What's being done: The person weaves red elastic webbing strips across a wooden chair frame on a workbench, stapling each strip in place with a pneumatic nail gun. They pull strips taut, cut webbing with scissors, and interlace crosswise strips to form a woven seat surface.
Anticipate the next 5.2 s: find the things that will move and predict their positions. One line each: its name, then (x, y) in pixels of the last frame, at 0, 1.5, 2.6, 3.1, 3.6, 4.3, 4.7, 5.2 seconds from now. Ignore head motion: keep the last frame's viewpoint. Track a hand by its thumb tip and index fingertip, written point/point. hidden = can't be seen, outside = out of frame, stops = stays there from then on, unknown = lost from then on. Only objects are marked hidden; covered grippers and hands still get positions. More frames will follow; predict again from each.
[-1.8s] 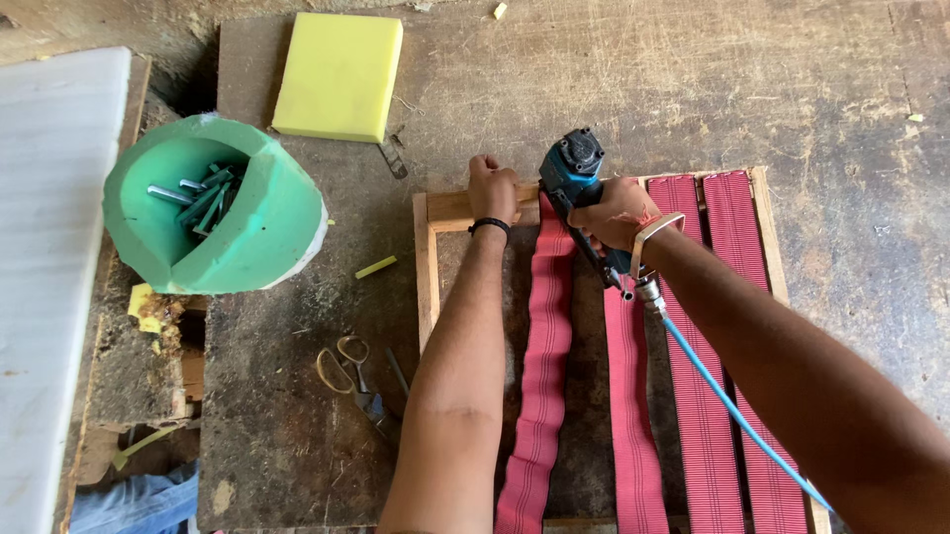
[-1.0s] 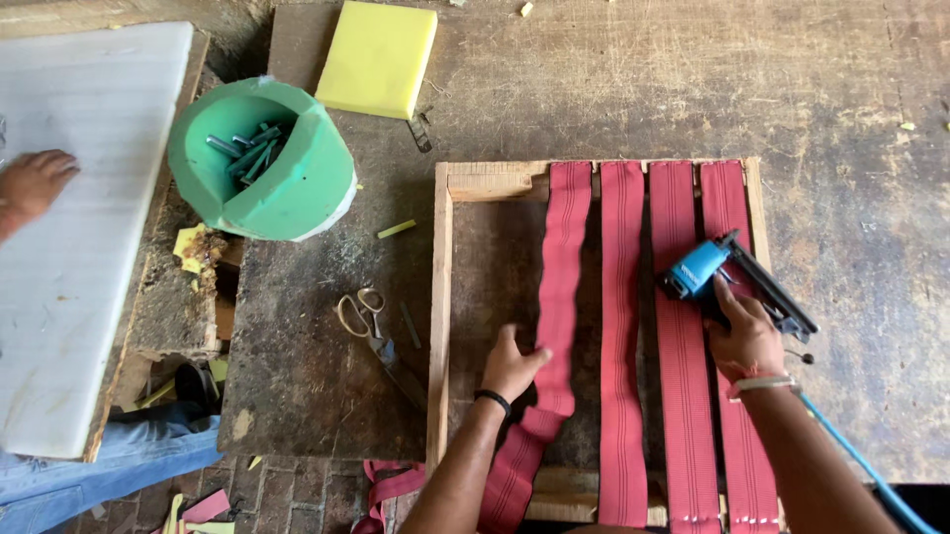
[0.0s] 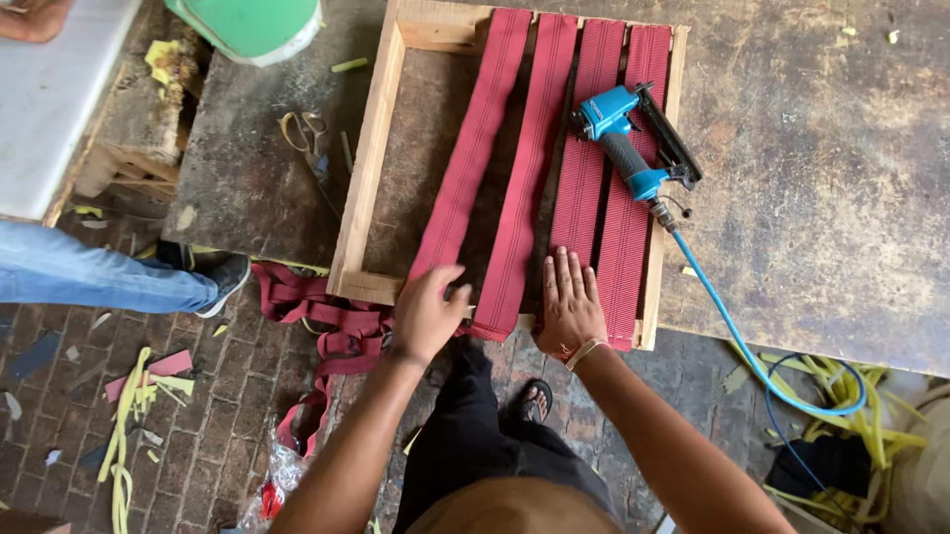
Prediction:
blue pneumatic staple gun: (631, 136) (631, 136) (632, 130) (572, 377) (550, 380) (558, 368) (578, 293) (512, 210)
red webbing strip: (528, 175) (536, 198) (539, 181) (544, 198) (551, 203) (557, 186) (536, 180) (533, 138)
left hand: (464, 291)/(456, 269) (527, 326)/(533, 343) (523, 339)/(523, 350) (531, 348)/(532, 359) (539, 349)/(532, 366) (546, 349)/(520, 367) (498, 330)/(493, 316) (439, 263)/(428, 258)
right hand: (532, 327)/(554, 255) (541, 328)/(559, 250) (610, 167)/(637, 109) (553, 404)/(563, 408) (528, 399)/(541, 405) (534, 378)/(538, 396) (552, 306)/(555, 299) (496, 227)/(484, 196)

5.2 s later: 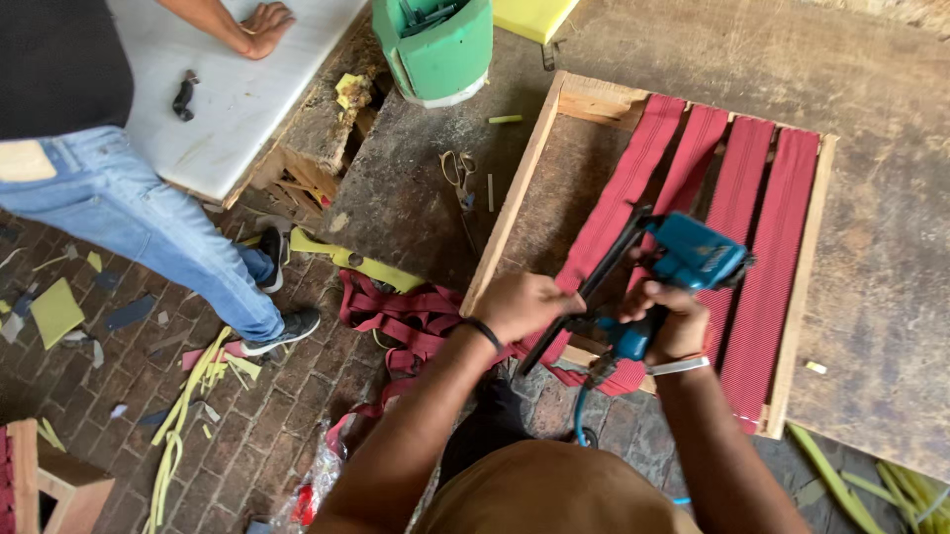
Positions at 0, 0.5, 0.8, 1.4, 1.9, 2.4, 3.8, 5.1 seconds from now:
blue pneumatic staple gun: (668, 274) (654, 259) (656, 257) (737, 295) (771, 341) (754, 308) stops
strip of staples: (490, 193) (526, 190) (553, 189) (634, 281) hidden hidden hidden hidden
red webbing strip: (675, 200) (675, 200) (675, 200) (675, 200) (675, 200) (655, 251) (658, 275) (652, 257)
left hand: (575, 308)/(559, 301) (496, 196)/(491, 183) (550, 193)/(552, 187) (604, 292)/(619, 289) (683, 309)/(711, 341) (643, 275)/(626, 270) (622, 380)/(627, 401) (624, 393)/(616, 412)
right hand: (650, 286)/(633, 255) (645, 273)/(636, 253) (647, 271)/(635, 247) (743, 317)/(720, 273) (772, 358)/(734, 324) (724, 335)/(737, 295) (643, 376)/(685, 316) (651, 391)/(680, 320)

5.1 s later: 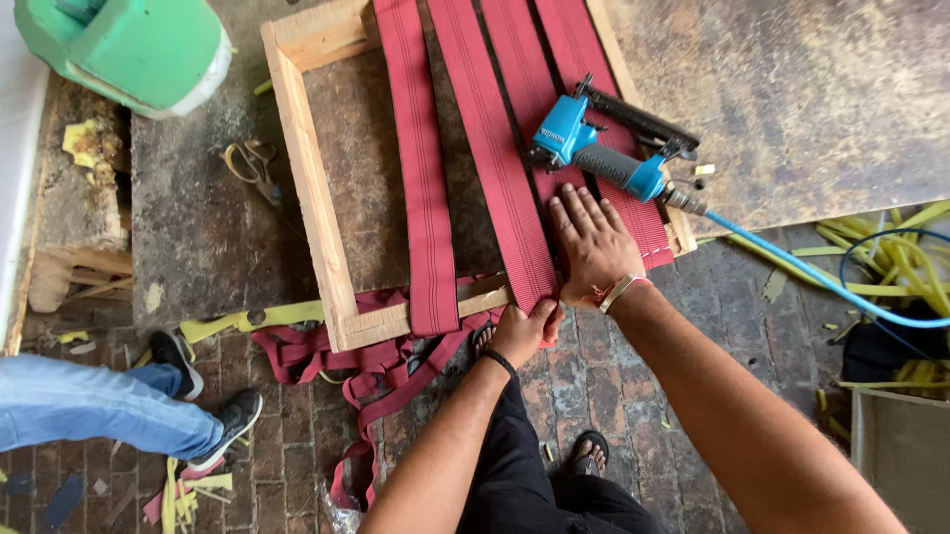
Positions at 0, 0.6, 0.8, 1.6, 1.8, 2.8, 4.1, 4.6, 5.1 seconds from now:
blue pneumatic staple gun: (609, 145) (606, 141) (599, 182) (603, 325) (596, 325) (576, 163) (570, 158) stops
red webbing strip: (493, 148) (496, 146) (494, 142) (506, 167) (505, 167) (477, 119) (438, 102) stops
red webbing strip: (420, 163) (420, 163) (420, 163) (420, 163) (420, 163) (420, 163) (425, 108) (433, 129) (433, 137)
wooden chair frame: (468, 148) (441, 137) (441, 137) (441, 137) (441, 137) (441, 137) (427, 108) (444, 117) (438, 118)
left hand: (553, 300)/(557, 322) (562, 307)/(567, 325) (565, 305)/(570, 323) (571, 302)/(572, 316) (570, 306)/(570, 326) (538, 286)/(546, 297) (461, 186)/(476, 206) (474, 273)/(486, 291) (469, 280)/(470, 287)
right hand: (571, 284)/(560, 198) (578, 188)/(607, 116) (602, 212)/(621, 168) (597, 353)/(618, 356) (588, 355)/(606, 357) (576, 211)/(576, 155) (483, 245)/(470, 173) (482, 263)/(481, 173) (476, 275)/(477, 176)

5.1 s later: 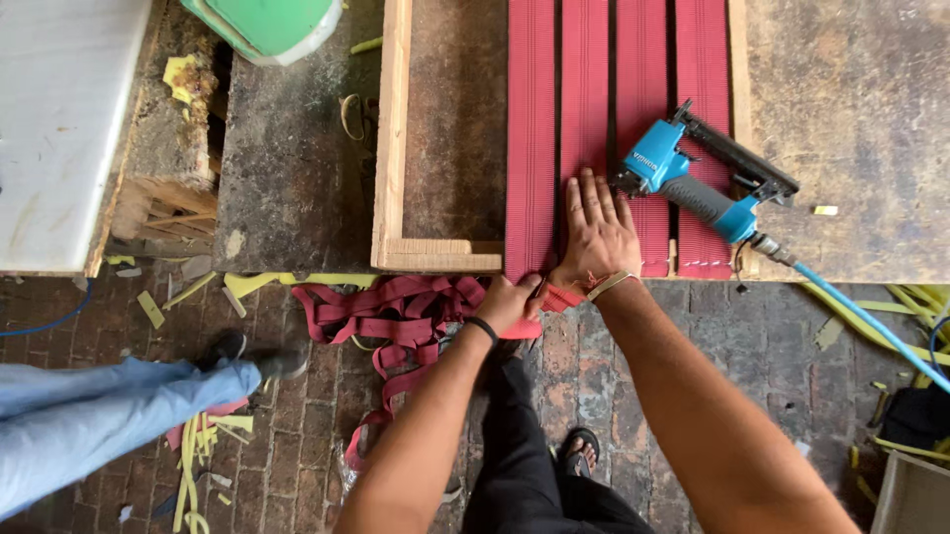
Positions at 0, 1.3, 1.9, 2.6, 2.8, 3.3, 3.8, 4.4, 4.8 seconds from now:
blue pneumatic staple gun: (698, 178) (698, 178) (698, 178) (620, 283) (595, 319) (577, 316) (556, 308) (669, 257) (647, 147)
red webbing strip: (530, 126) (534, 116) (536, 112) (538, 129) (544, 129) (549, 135) (551, 135) (529, 121) (531, 105)
left hand: (537, 277)/(538, 284) (551, 290)/(550, 313) (548, 285)/(549, 304) (561, 298)/(560, 312) (567, 297)/(568, 316) (572, 301)/(553, 327) (570, 315)/(555, 330) (553, 290)/(561, 299) (533, 293)/(540, 297)
right hand: (554, 276)/(577, 175) (549, 290)/(529, 189) (553, 271)/(533, 194) (616, 317)/(635, 317) (589, 353)/(605, 363) (567, 347)/(583, 354) (552, 344)/(574, 353) (662, 308)/(684, 276) (673, 194)/(649, 145)

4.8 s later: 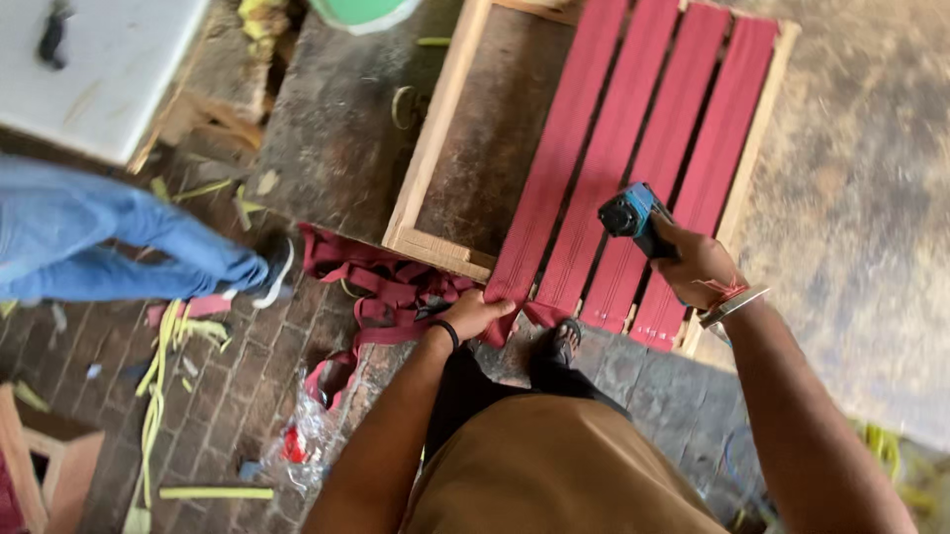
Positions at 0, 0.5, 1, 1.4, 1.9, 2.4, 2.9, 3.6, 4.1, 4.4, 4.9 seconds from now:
blue pneumatic staple gun: (641, 223) (627, 189) (638, 196) stops
brass-handled scissors: (407, 113) (407, 113) (407, 113) (394, 136) (485, 282) (555, 382) (652, 382) (609, 355) (576, 342) (581, 349) (597, 357)
red webbing strip: (560, 148) (536, 190) stops
long tangled length of red webbing: (386, 289) (386, 289) (386, 289) (386, 289) (386, 289) (386, 289) (386, 289) (386, 289) (386, 289) (386, 289) (379, 312)
left hand: (511, 305)/(517, 308) (455, 312)/(451, 308) (397, 176)/(390, 169) (405, 164)/(391, 151) (479, 290)/(472, 283) (553, 372)/(558, 370) (538, 328)/(507, 301) (519, 332)/(512, 334) (523, 334)/(515, 341) (520, 338)/(511, 340) (467, 307)/(462, 305)
right hand: (652, 265)/(648, 216) (615, 227)/(615, 190) (523, 278)/(533, 224) (569, 309)/(580, 287) (577, 307)/(567, 286) (579, 418)/(585, 390) (670, 417)/(686, 417) (624, 381)/(665, 379) (595, 364)/(624, 369) (602, 376)/(621, 378) (625, 392)/(646, 389)

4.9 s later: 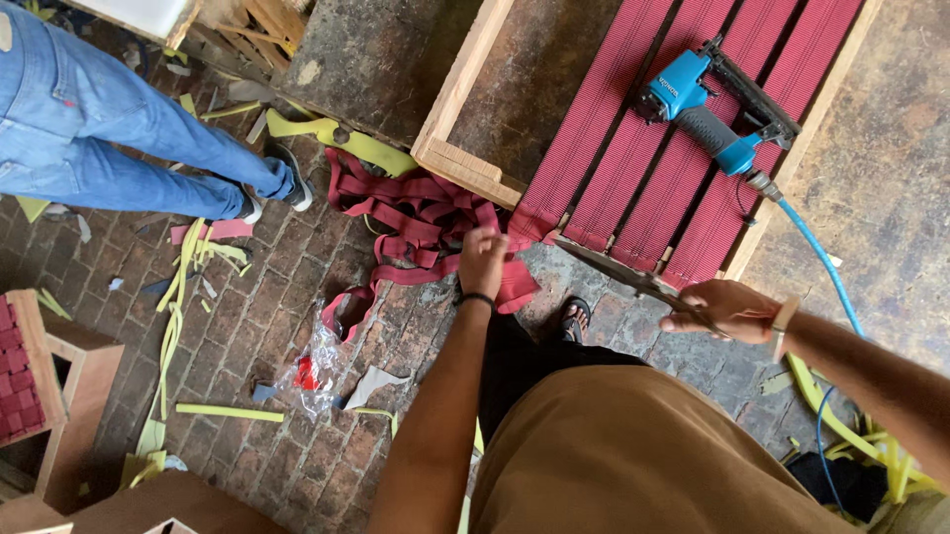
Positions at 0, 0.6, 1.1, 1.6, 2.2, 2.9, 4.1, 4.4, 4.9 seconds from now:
blue pneumatic staple gun: (710, 108) (710, 108) (710, 108) (710, 108) (710, 108) (710, 108) (710, 360) (693, 379) (707, 336)
brass-handled scissors: (641, 282) (596, 247) (582, 242) (578, 240) (513, 184) (424, 10) (435, 0) stops
long tangled length of red webbing: (416, 220) (415, 220) (417, 219) (425, 223) (363, 124) (403, 75) (379, 83) stops
left hand: (504, 229)/(497, 230) (527, 231)/(525, 233) (528, 228)/(520, 230) (529, 245)/(516, 250) outside outside (626, 297)/(645, 280) (662, 276)/(664, 264) (659, 275)/(660, 265)
right hand: (664, 324)/(683, 327) (610, 283)/(628, 289) (594, 276)/(613, 275) (590, 266)/(625, 269) (556, 221)/(558, 199) (486, 67)/(476, 40) (682, 360)/(682, 371) (662, 368)/(664, 380) (676, 337)/(675, 353)

